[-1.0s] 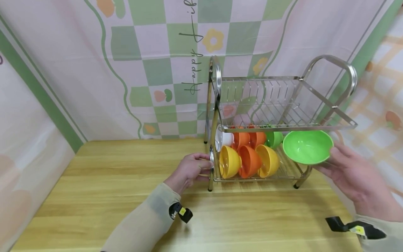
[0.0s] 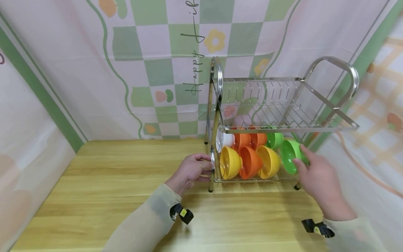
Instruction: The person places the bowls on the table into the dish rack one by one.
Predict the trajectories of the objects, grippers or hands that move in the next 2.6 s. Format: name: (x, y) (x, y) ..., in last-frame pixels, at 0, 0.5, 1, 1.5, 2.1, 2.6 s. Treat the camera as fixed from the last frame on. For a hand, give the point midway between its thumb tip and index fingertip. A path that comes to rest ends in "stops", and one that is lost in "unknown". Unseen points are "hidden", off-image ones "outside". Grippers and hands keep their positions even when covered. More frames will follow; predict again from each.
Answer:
green plastic bowl: (293, 156) (287, 159) stops
right hand: (306, 150) (299, 154) stops

